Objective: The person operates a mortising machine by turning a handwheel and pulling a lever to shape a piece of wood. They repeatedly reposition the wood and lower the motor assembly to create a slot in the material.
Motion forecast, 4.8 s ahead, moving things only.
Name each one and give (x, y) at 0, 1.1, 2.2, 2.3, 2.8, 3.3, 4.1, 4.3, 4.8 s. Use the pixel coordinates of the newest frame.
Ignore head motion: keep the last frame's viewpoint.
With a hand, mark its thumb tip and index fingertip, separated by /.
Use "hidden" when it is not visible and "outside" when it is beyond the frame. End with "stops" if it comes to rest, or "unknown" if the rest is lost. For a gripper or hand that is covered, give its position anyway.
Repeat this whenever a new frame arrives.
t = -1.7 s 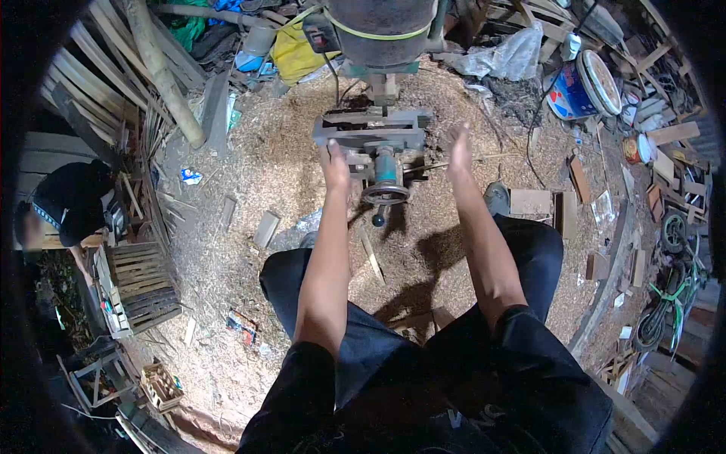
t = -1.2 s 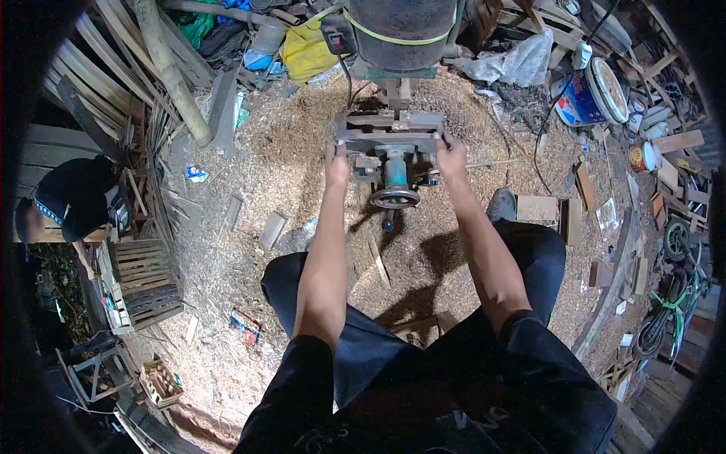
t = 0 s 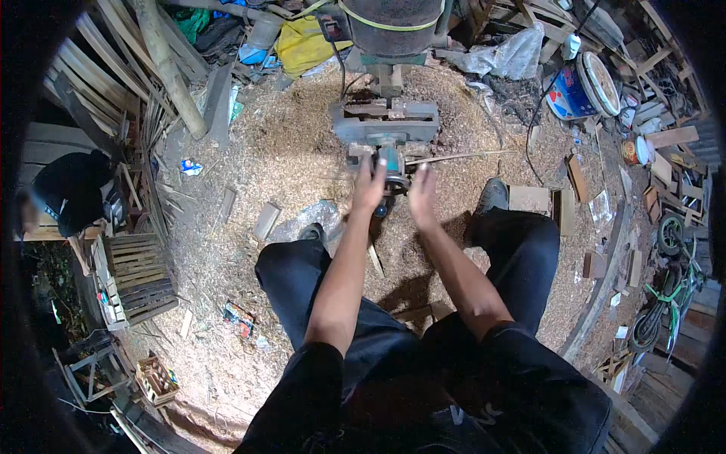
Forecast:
left hand: (372, 159)/(359, 151) (359, 170)/(352, 172) (387, 159)/(384, 164) (389, 157)/(387, 165) (382, 159)/(381, 169) (362, 164)/(368, 177) (385, 166)/(381, 174) (373, 169)/(374, 180) (355, 132)/(336, 105)
right hand: (422, 164)/(422, 160) (447, 150)/(426, 152) (418, 173)/(399, 177) (410, 169)/(396, 178) (414, 173)/(402, 174) (411, 170)/(401, 183) (413, 178)/(398, 178) (412, 173)/(402, 184) (419, 132)/(425, 128)

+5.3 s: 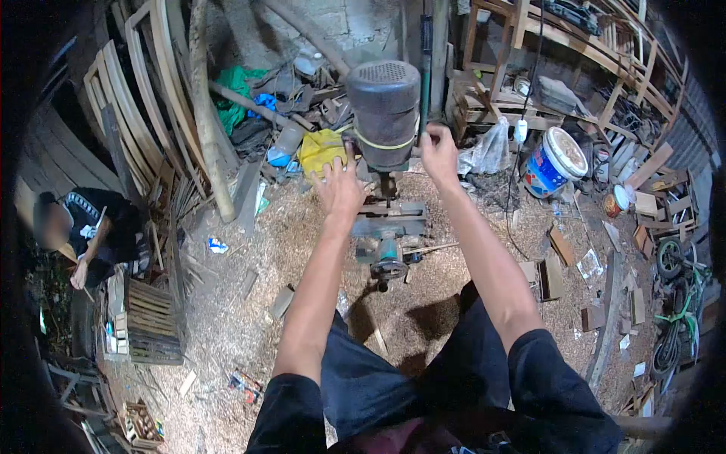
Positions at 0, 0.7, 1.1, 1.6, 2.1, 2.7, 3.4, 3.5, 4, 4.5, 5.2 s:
long green lever with black grip: (425, 74) (434, 99) (439, 105) (430, 98) (423, 109) stops
gray cylindrical motor assembly: (385, 113) (394, 113) (392, 120) (397, 111) (385, 138) stops
left hand: (356, 178)/(345, 145) (399, 115)/(382, 83) (390, 135)/(377, 87) (400, 118)/(375, 78) (395, 189)/(368, 160) (401, 248)/(397, 235) (400, 249)/(396, 239) (400, 248)/(396, 239) (400, 249)/(396, 241) (400, 245)/(395, 239) (383, 90)/(355, 71)
right hand: (423, 131)/(432, 129) (439, 20)/(432, 51) (442, 42)/(439, 71) (428, 28)/(442, 24) (437, 164)/(439, 163) (408, 256)/(417, 258) (412, 260)/(414, 263) (413, 258)/(413, 262) (435, 251)/(425, 254) (424, 270)/(424, 276) (434, 72)/(425, 85)

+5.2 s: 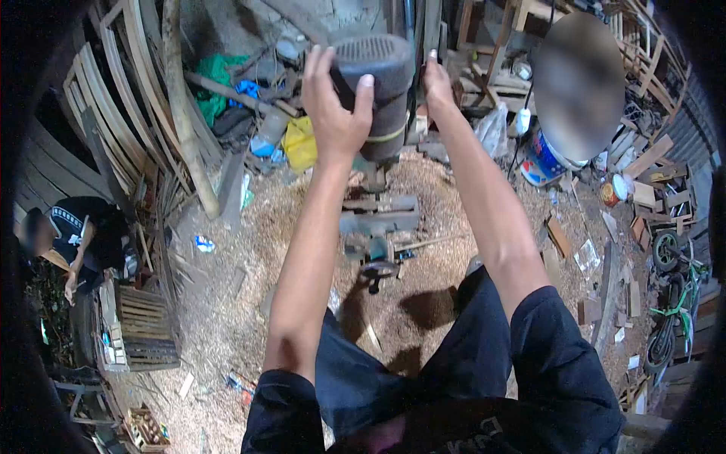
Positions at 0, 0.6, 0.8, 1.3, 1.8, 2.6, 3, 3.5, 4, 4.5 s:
long green lever with black grip: (410, 45) (409, 36) (418, 36) (435, 96) (429, 97) (412, 96) (412, 96) (412, 96) (412, 96) (425, 90)
gray cylindrical motor assembly: (380, 95) (380, 95) (380, 95) (379, 107) (377, 113) (371, 116) (371, 116) (371, 116) (371, 116) (382, 106)
left hand: (365, 82)/(330, 59) (394, 75)/(353, 50) (396, 77)/(354, 49) (394, 98)/(351, 71) (387, 112)/(340, 70) (367, 230)/(350, 216) (341, 246)/(342, 242) (348, 181)/(328, 167) (376, 63)/(355, 47) (373, 80)/(353, 64)
right hand: (428, 55)/(417, 69) (404, 0)/(420, 24) outside/(401, 9) (463, 26)/(438, 43) (457, 24)/(424, 57) (430, 226)/(426, 230) (414, 246)/(405, 245) (430, 172)/(425, 175) (420, 57)/(408, 82) outside/(425, 28)

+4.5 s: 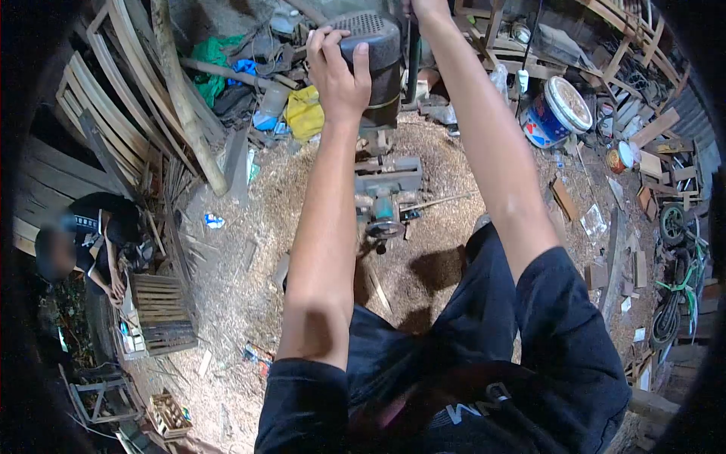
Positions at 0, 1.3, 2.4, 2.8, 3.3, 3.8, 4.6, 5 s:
long green lever with black grip: (414, 51) (419, 157) (418, 175) (416, 177) (421, 150) (414, 77) (413, 66) (413, 66)
gray cylindrical motor assembly: (373, 68) (364, 91) (378, 97) (369, 99) (366, 97) (364, 79) stops
left hand: (363, 45)/(343, 32) (383, 230)/(379, 224) (384, 227)/(380, 221) (382, 226)/(377, 217) (385, 239)/(375, 215) (393, 251)/(368, 221) (374, 249)/(365, 220) (378, 240)/(366, 219)
right hand: outside (428, 189)/(436, 183) (415, 225)/(426, 220) (412, 218)/(419, 219) (419, 177)/(419, 173) (408, 23)/(412, 23) (424, 156)/(439, 150) outside

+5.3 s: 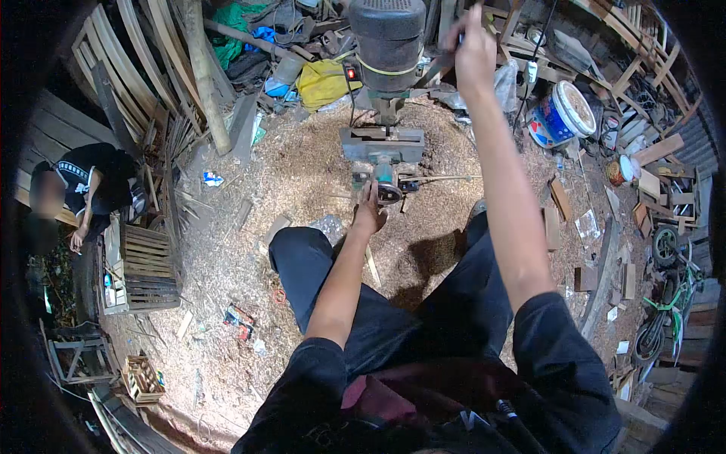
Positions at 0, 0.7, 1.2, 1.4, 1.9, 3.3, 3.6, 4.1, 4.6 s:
long green lever with black grip: (444, 54) (435, 79) (435, 102) (435, 116) (430, 142) (423, 146) (428, 124) (441, 41) (441, 40)
gray cylindrical motor assembly: (387, 42) (388, 48) (391, 53) (393, 56) (399, 63) (391, 65) (389, 52) (388, 39) (392, 42)
left hand: (383, 210)/(374, 181) (385, 200)/(375, 177) (382, 193)/(376, 182) (382, 190)/(379, 185) (384, 191)/(378, 183) (383, 192)/(377, 174) (384, 201)/(377, 177) (372, 214)/(358, 193) (370, 216)/(366, 211)
right hand: (472, 12)/(450, 39) (447, 88)/(440, 71) (437, 122)/(445, 132) (432, 137)/(446, 150) (424, 177)/(435, 185) (415, 189)/(421, 189) (431, 168)/(428, 157) (439, 32)/(460, 11) (397, 196)/(402, 191)

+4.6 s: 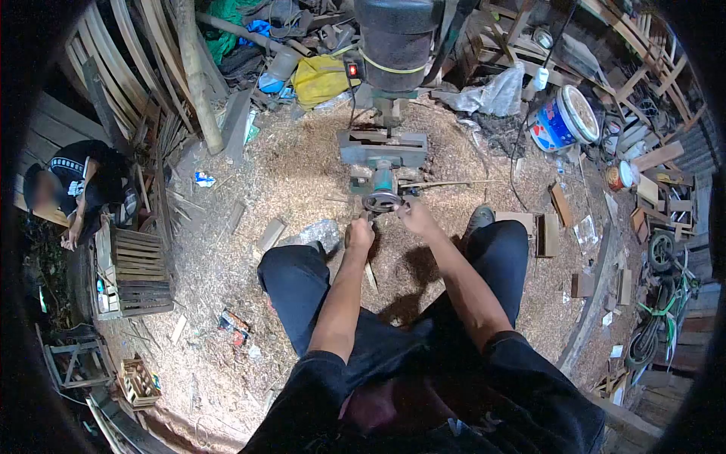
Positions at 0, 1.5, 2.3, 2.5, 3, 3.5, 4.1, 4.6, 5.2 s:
long green lever with black grip: (450, 40) (457, 109) (443, 112) (444, 124) (438, 146) (431, 150) (424, 155) (440, 128) (447, 36)
gray cylindrical motor assembly: (397, 40) (395, 44) (397, 49) (397, 51) (398, 63) (401, 66) (393, 70) (397, 48) (395, 38)
metal lever with black ball knob: (366, 222) (349, 222) (349, 222) (349, 222) (349, 222) (349, 222) hidden hidden (349, 220)
left hand: (369, 224)/(365, 218) (383, 218)/(368, 186) (379, 202)/(374, 195) (381, 197)/(376, 191) (381, 199)/(376, 188) (380, 200)/(374, 190) (381, 198)/(376, 190) (387, 202)/(382, 188) (356, 221)/(350, 215)
right hand: (398, 206)/(403, 200) (482, 98)/(459, 112) (448, 141)/(461, 147) (444, 154)/(458, 157) (435, 182)/(444, 189) (425, 197)/(437, 195) (417, 198)/(425, 194) (441, 166)/(444, 156) (418, 149)/(421, 144)

